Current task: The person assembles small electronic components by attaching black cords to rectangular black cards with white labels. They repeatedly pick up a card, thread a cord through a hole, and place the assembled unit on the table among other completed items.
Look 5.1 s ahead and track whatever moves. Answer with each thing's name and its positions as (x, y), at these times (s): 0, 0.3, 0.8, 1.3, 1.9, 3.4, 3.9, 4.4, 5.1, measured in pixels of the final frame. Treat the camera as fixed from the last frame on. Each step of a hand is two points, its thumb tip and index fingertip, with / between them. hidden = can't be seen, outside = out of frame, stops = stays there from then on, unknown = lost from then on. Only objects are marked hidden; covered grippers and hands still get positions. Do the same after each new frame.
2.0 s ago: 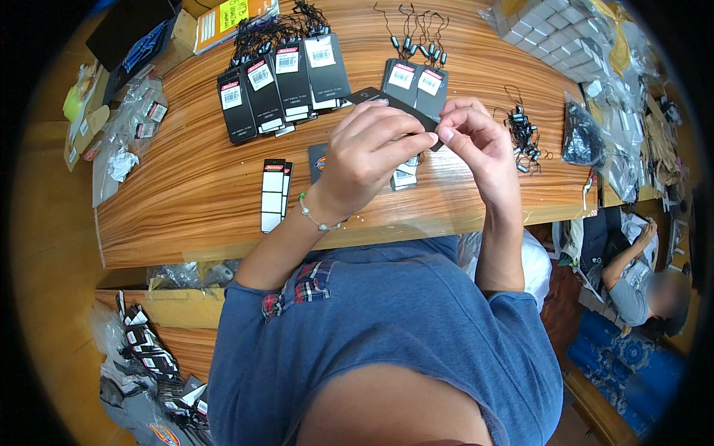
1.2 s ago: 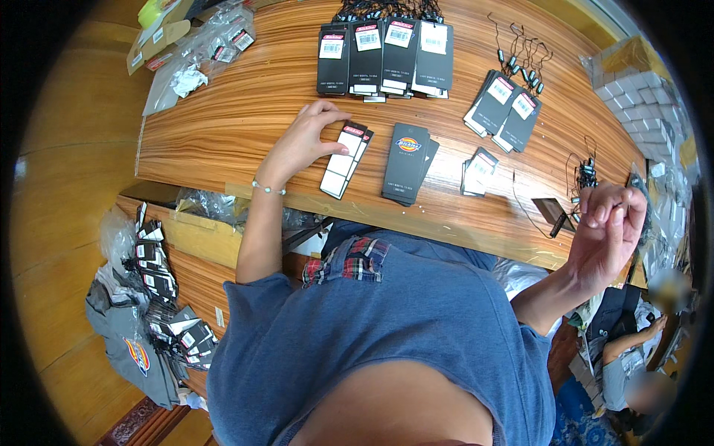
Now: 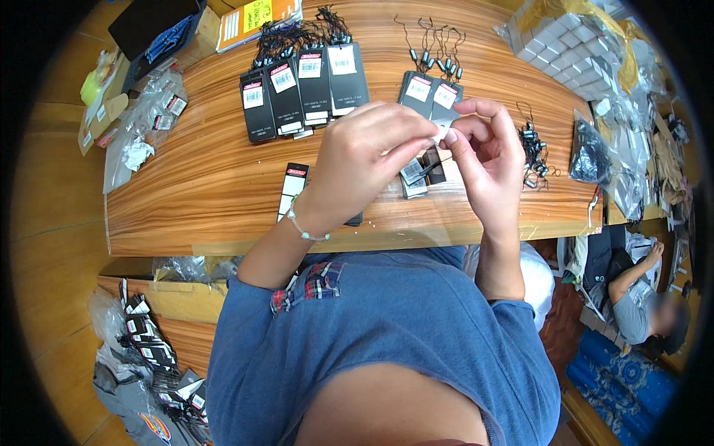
black hang tag with barcode label: (430, 167) (410, 173) (433, 180) (443, 162) (458, 193) (428, 152) (427, 166) (405, 183) (436, 145)
narrow white and black tag: (440, 134) (391, 108) (433, 117) (461, 141) hidden hidden hidden hidden hidden
black cord with plastic seal: (427, 169) (424, 160) (472, 117) (466, 137) (506, 115) (427, 122) (435, 140) (443, 133) (500, 101)
left hand: (422, 141)/(431, 128) (424, 145)/(437, 133) (419, 124)/(421, 111) (443, 137)/(430, 124) (459, 169)/(461, 141) (429, 127)/(423, 120) (426, 140)/(427, 138) (442, 137)/(435, 132) (448, 125)/(455, 107)
right hand: (449, 132)/(457, 108) (458, 131)/(453, 108) (547, 104)/(538, 102) (523, 105)/(510, 99) (545, 121)/(536, 107) (449, 137)/(458, 118) (446, 144)/(457, 127) (451, 156)/(443, 139) (523, 80)/(504, 84)

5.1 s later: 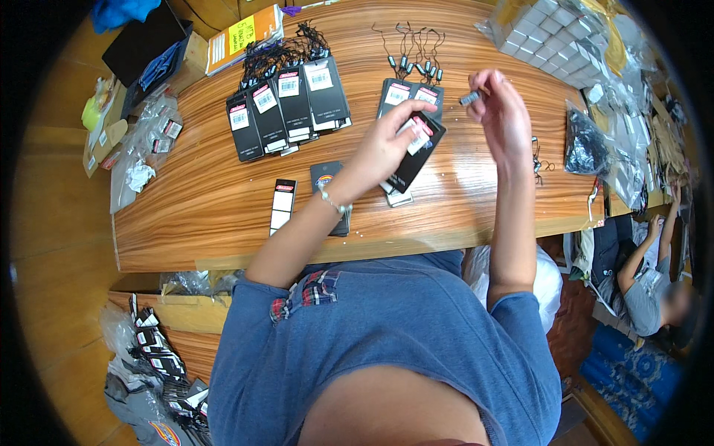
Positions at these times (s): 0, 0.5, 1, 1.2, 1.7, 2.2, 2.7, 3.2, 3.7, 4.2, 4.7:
black hang tag with barcode label: (413, 152) (427, 113) stops
black hang tag with logo: (328, 190) (328, 190) (328, 190) (328, 190) (322, 197) (319, 200) (380, 206) (401, 199) (449, 192) (433, 223) (388, 152)
small barcode label tag: hidden hidden (387, 175) (387, 175) (382, 177) (392, 180) (380, 195) (395, 192) (453, 191) (438, 219) (396, 143)
black cord with plastic seal: (469, 99) (456, 55) (440, 69) (436, 73) (436, 73) (436, 73) hidden hidden hidden hidden hidden
black cord with plastic seal: hidden hidden hidden hidden hidden hidden hidden (522, 164) (494, 151) (451, 180) (423, 150)
left hand: (425, 129)/(432, 110) (431, 93)/(433, 82) (384, 140)/(379, 102) (335, 173)/(318, 131) (329, 199)/(313, 164) (328, 182)/(324, 160) (371, 192)/(364, 166) (383, 190)/(378, 162) (447, 188)/(454, 174) (438, 216)/(441, 206) (391, 145)/(385, 126)
right hand: (498, 74)/(478, 80) (473, 3)/(466, 14) (434, 26)/(431, 31) (433, 27)/(430, 28) (396, 171)/(382, 153) (401, 172)/(403, 164) (386, 193)/(394, 170) (518, 169)/(518, 161) (504, 145)/(497, 132) (510, 124)/(513, 115) (428, 148)/(432, 143)

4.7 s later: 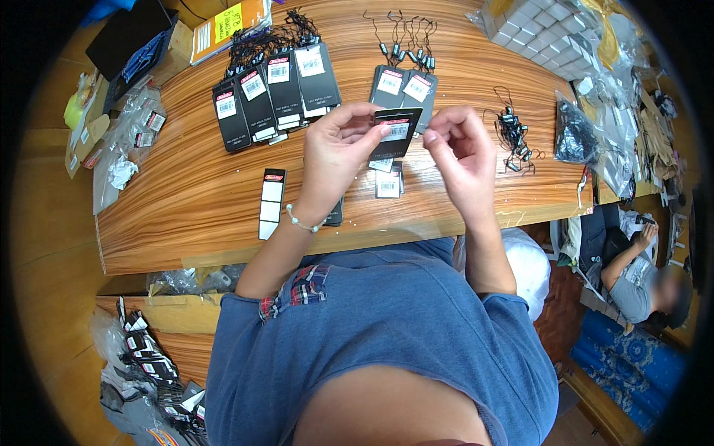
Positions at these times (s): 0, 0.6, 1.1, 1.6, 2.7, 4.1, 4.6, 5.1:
black hang tag with logo: (394, 135) (393, 139) (402, 120) (373, 104) (437, 135) (387, 154) (388, 149) (373, 155)
narrow white and black tag: (271, 204) (271, 204) (271, 204) (271, 204) (268, 206) (361, 144) (369, 124) (382, 113)
black cord with plastic seal: (422, 135) (409, 183) (404, 176) (402, 175) (468, 126) (397, 103) stops
left hand: (388, 131)/(381, 111) (393, 127)/(388, 118) (393, 141)/(397, 131) (397, 154)/(407, 148) (274, 195)/(269, 166) (383, 119)/(385, 102) (390, 115)/(391, 101) (388, 113)/(392, 100)
right hand: (427, 133)/(431, 128) (409, 124)/(414, 124) (418, 120)/(412, 110) (415, 132)/(410, 131) (520, 119)/(518, 99) (407, 111)/(412, 87) (410, 103)/(415, 88) (408, 102)/(413, 94)

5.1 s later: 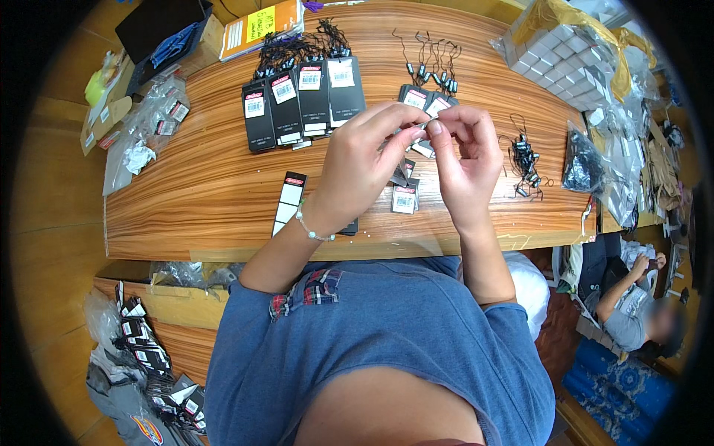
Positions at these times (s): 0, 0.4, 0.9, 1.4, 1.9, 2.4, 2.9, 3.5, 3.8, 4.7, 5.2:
black hang tag with logo: (402, 171) (400, 165) (398, 172) (399, 170) (408, 163) (396, 167) (403, 158) (403, 165) (411, 164) (421, 153) (405, 163)
narrow white and black tag: (417, 134) (429, 126) (369, 108) (383, 113) (421, 132) (421, 131) (418, 127) (389, 126) (401, 121) hidden hidden
black cord with plastic seal: (424, 126) (426, 125) (428, 125) (430, 124) (429, 135) (423, 131) (426, 127) (439, 126) (429, 119) (448, 113) (417, 144)
left hand: (416, 133)/(421, 121) (413, 132)/(420, 125) (407, 146)/(422, 136) (399, 140)/(416, 131) (410, 139)/(419, 128) (409, 135)/(418, 127) (408, 133)/(416, 122) (405, 136)/(413, 129) (384, 127)/(387, 122) (427, 165)/(426, 137) (421, 159)/(405, 143)
right hand: (434, 124)/(440, 117) (433, 127)/(435, 109) (437, 118)/(429, 121) (429, 135)/(437, 112) (430, 138)/(433, 122) (426, 136)/(429, 119) (426, 129)/(425, 118) (472, 107)/(457, 111) (507, 101)/(487, 103) (484, 100)/(466, 97) (507, 115)/(498, 91)

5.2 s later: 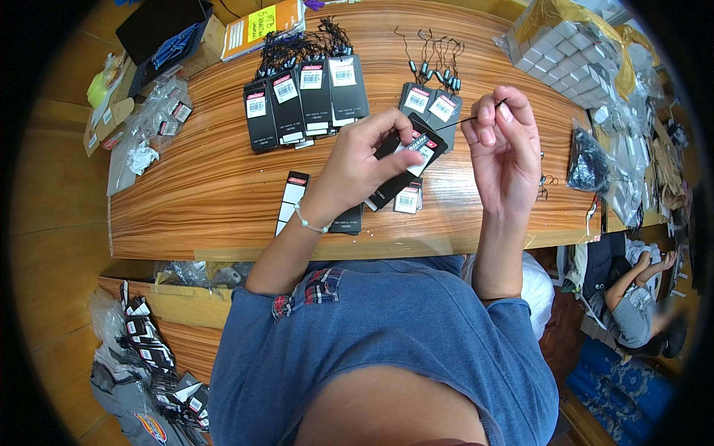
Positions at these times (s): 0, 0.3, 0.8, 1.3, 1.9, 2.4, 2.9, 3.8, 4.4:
black hang tag with logo: (407, 163) (412, 147) (430, 172) (416, 169) (419, 176) (420, 172) (425, 180) (393, 177) (426, 171)
black cord with plastic seal: (419, 143) (437, 134) (435, 153) (441, 154) (425, 149) (425, 151) (423, 148) (423, 147) (467, 108)
left hand: (424, 158)/(407, 142) (416, 142)/(408, 130) (436, 157)/(435, 155) (419, 152)/(430, 143) (414, 152)/(419, 136) (411, 150)/(418, 140) (410, 148)/(417, 138) (408, 155)/(415, 136) (424, 141)/(429, 124)
right hand: (510, 113)/(501, 89) (490, 124)/(481, 96) (489, 129)/(483, 102) (483, 135)/(478, 110) (438, 154)/(440, 115) (439, 154)/(441, 117) (437, 154)/(438, 119) (415, 159)/(412, 145) (487, 91)/(469, 104)

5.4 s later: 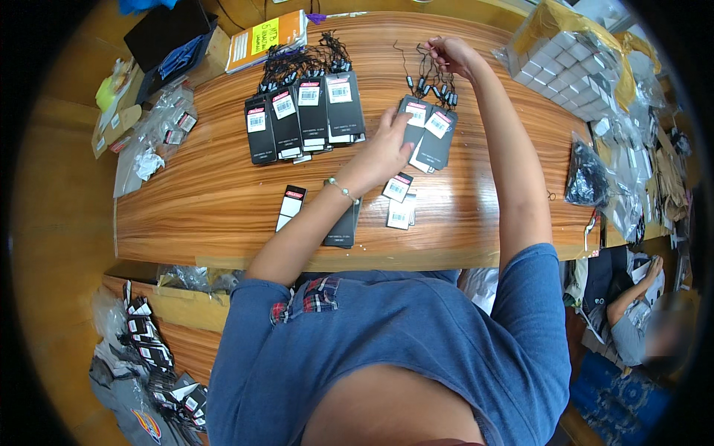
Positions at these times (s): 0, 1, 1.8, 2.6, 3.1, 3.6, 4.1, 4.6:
black hang tag with logo: (341, 221) (338, 213) (343, 206) (402, 215) (435, 207) (433, 211) (416, 230) (405, 181)
small barcode label tag: (397, 187) (390, 187) (396, 193) (411, 204) (446, 203) (438, 209) (421, 226) (407, 176)
black cord with plastic seal: hidden hidden hidden (532, 197) (554, 170) (489, 209) (437, 197) (462, 160)
left hand: (410, 142)/(406, 114) (340, 212)/(336, 174) (340, 193)/(344, 170) (393, 203)/(395, 180) (430, 201)/(438, 192) (431, 204)/(437, 196) (417, 219)/(424, 210) (400, 174)/(405, 157)
right hand: (429, 39)/(423, 47) (403, 183)/(411, 170) (402, 191)/(407, 182) (536, 197)/(538, 195) (554, 172)/(548, 167) (513, 187)/(499, 178) (513, 178)/(509, 162) (463, 169)/(455, 165)

